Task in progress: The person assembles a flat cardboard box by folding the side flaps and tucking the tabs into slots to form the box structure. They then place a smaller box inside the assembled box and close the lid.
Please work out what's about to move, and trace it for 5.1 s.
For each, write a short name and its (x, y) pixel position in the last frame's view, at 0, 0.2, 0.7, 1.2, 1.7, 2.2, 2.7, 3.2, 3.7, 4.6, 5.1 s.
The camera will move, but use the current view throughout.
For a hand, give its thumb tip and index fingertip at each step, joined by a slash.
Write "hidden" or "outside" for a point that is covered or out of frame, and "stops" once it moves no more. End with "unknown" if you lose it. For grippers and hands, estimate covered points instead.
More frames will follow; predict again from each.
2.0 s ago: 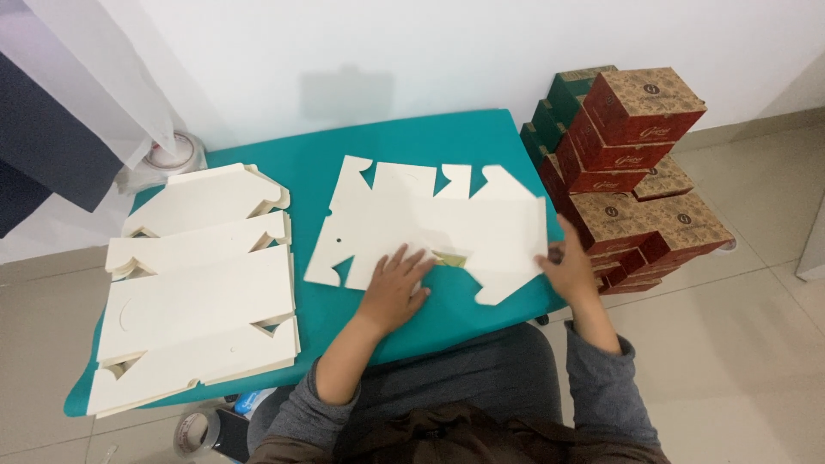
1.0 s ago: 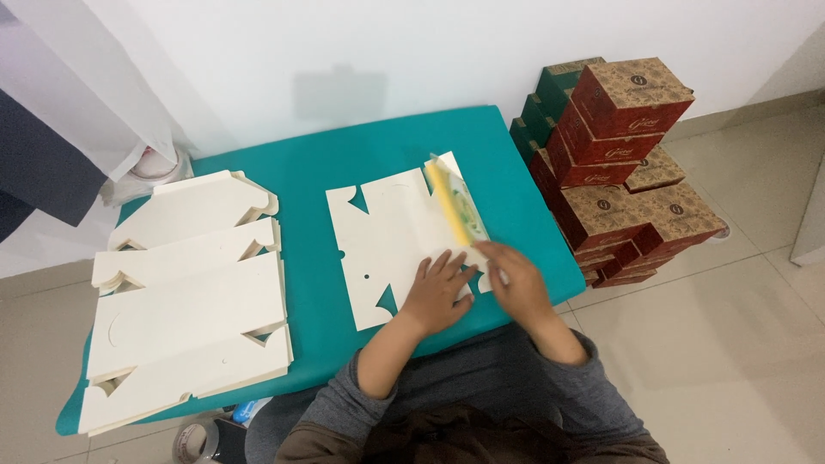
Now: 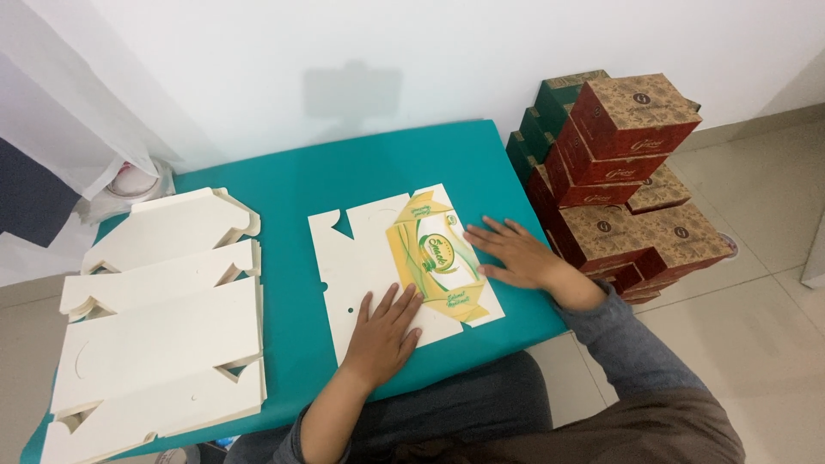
white cardboard snack box with yellow-green print: (406, 273) (408, 270) (404, 272) (395, 271) (426, 259) (377, 272) (369, 284) (380, 280) (382, 277) (368, 284) (397, 267)
left hand: (419, 327)/(421, 297) (419, 330)/(421, 295) (419, 330)/(421, 299) (411, 332)/(387, 280) (384, 341)/(376, 303) (384, 339)/(377, 304) (332, 339)/(326, 300) (361, 344)/(356, 316) (362, 344)/(356, 316) (350, 333)/(324, 293) (348, 331)/(344, 303)
right hand: (477, 267)/(464, 237) (467, 246)/(455, 212) (486, 305)/(470, 270) (437, 307)/(452, 260) (511, 267)/(514, 258) (416, 308)/(412, 287) (393, 372)/(391, 323) (452, 313)/(434, 273) (427, 258)/(414, 223) (404, 338)/(424, 277) (479, 283)/(488, 252)

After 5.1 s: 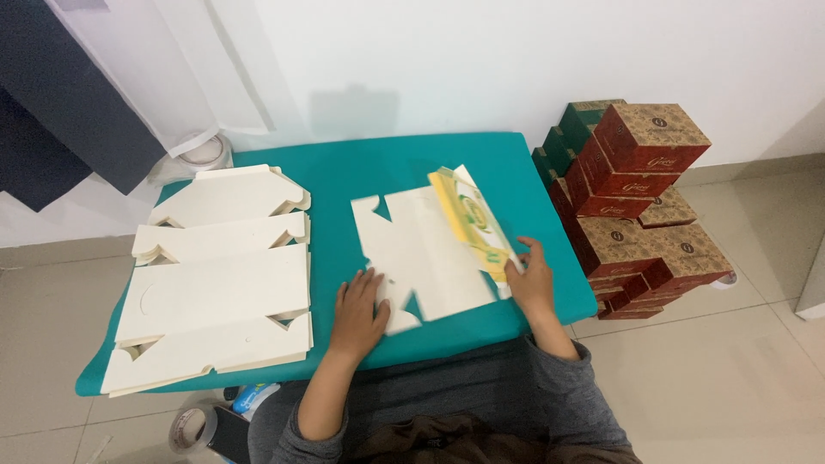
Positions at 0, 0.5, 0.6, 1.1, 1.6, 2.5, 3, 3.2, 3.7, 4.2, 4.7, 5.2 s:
white cardboard snack box with yellow-green print: (436, 246) (468, 245) (466, 247) (450, 239) (431, 238) (436, 245) (436, 240) (438, 229) (436, 243) stops
left hand: (386, 299)/(383, 275) (392, 305)/(389, 282) (395, 305)/(389, 281) (415, 326)/(406, 302) (393, 285)/(388, 268) (374, 299)/(359, 268) (422, 321)/(424, 291) (425, 308)/(422, 276) (413, 315)/(425, 294) (420, 315)/(425, 287) (418, 277)/(408, 248) (404, 330)/(376, 284)
right hand: (509, 266)/(519, 240) (574, 274)/(590, 254) (572, 287)/(591, 269) (504, 265)/(521, 240) (499, 237)/(502, 207) (498, 284)/(506, 256) (478, 309)/(466, 281) (474, 303)/(466, 269) (457, 332)/(459, 289) (421, 350)/(436, 298) (424, 347)/(439, 299) (511, 325)/(537, 296)

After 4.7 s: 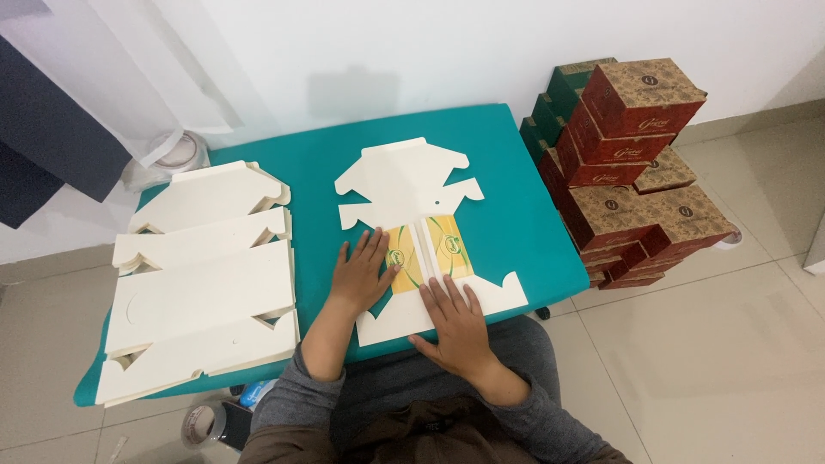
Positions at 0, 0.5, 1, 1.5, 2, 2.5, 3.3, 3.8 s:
white cardboard snack box with yellow-green print: (420, 235) (415, 232) (409, 233) (403, 225) (405, 213) (403, 220) (390, 216) (391, 216)
left hand: (399, 265)/(387, 236) (385, 321)/(354, 277) (368, 306)/(353, 274) (383, 281)/(335, 243) (363, 239)/(358, 230) (382, 259)/(376, 234) (378, 261)/(379, 237) (436, 289)/(426, 263)
right hand: (407, 337)/(420, 286) (494, 307)/(520, 276) (486, 293)/(504, 259) (470, 266)/(477, 241) (454, 248)/(454, 237) (445, 277)/(447, 257) (439, 257)/(427, 237) (436, 258)/(434, 234)

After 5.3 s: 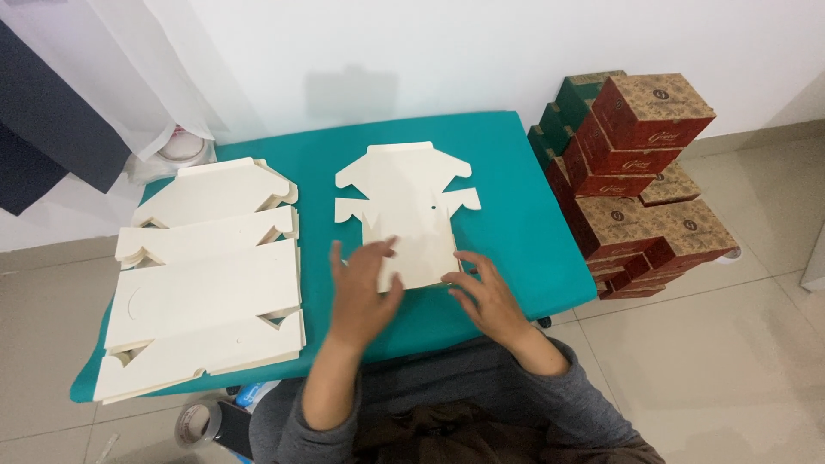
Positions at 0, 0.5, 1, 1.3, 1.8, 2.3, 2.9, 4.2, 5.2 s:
white cardboard snack box with yellow-green print: (407, 217) (407, 257) (412, 259) (413, 259) (405, 253) (405, 242) (444, 218) (423, 226) (423, 222)
left hand: (393, 276)/(397, 238) (398, 283)/(409, 253) (428, 305)/(429, 288) (432, 304)/(429, 292) (419, 291)/(419, 283) (424, 294)/(419, 260) (398, 304)/(387, 273) (392, 283)/(396, 275) (387, 281)/(396, 279)
right hand: (453, 290)/(443, 280) (515, 263)/(497, 254) (468, 339)/(469, 333) (474, 318)/(481, 321) (467, 295)/(472, 293) (465, 302)/(451, 275) (400, 306)/(397, 273) (469, 284)/(475, 262) (424, 270)/(427, 263)

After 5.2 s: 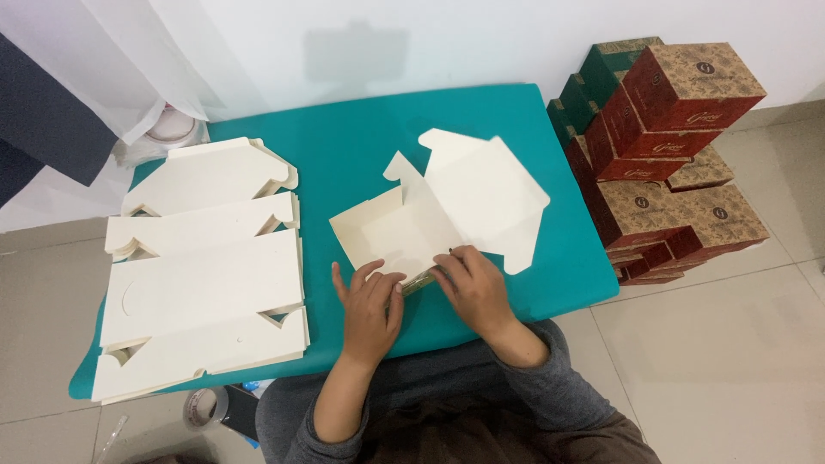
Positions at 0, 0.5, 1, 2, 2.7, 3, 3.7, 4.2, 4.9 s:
white cardboard snack box with yellow-green print: (436, 217) (431, 211) (416, 219) (417, 226) (417, 225) (419, 227) (416, 227) (419, 225) (424, 234)
left hand: (397, 282)/(406, 279) (398, 282)/(407, 278) (351, 279)/(353, 256) (379, 293)/(392, 286) (403, 287)/(410, 274) (410, 303)/(427, 276) (383, 289)/(391, 275) (388, 294)/(387, 263) (380, 278)/(378, 239)
right hand: (435, 269)/(439, 262) (426, 284)/(406, 271) (441, 278)/(442, 268) (431, 332)/(446, 329) (442, 328)/(439, 319) (441, 326)/(441, 317) (465, 314)/(461, 286) (517, 217)/(501, 202) (471, 225)/(468, 217)

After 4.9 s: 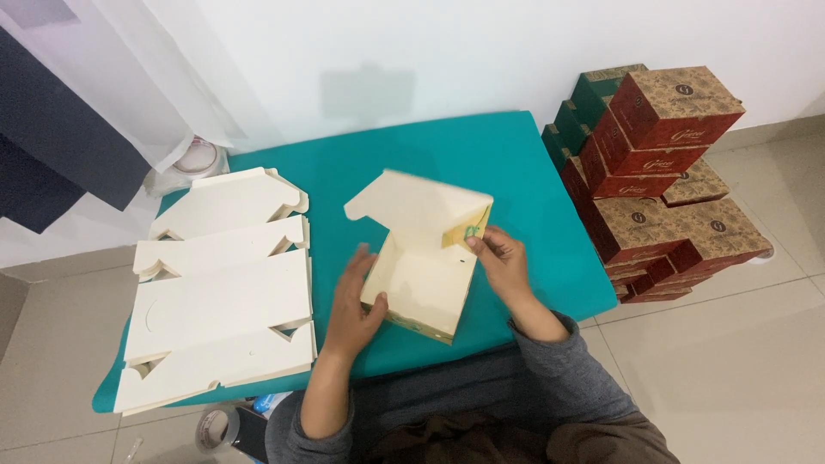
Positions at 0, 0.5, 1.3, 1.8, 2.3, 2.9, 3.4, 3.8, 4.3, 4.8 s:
white cardboard snack box with yellow-green print: (423, 250) (432, 244) (440, 238) (424, 235) (434, 247) (424, 243) (416, 244) (414, 254) (432, 264) (425, 266)
left hand: (382, 291)/(379, 255) (477, 362)/(489, 344) (449, 273)/(449, 288) (453, 275)/(455, 288) (416, 273)/(432, 276) (430, 306)/(429, 310) (412, 306)/(410, 311) (417, 304)/(416, 305) (396, 321)/(404, 305) (381, 300)/(375, 272)
right hand: (468, 242)/(465, 234) (483, 249)/(500, 271) (466, 273)/(465, 287) (479, 283)/(472, 309) (461, 290)/(453, 302) (428, 298)/(432, 317) (468, 285)/(465, 311) (472, 296)/(459, 310) (524, 294)/(505, 290) (461, 345)/(444, 328)

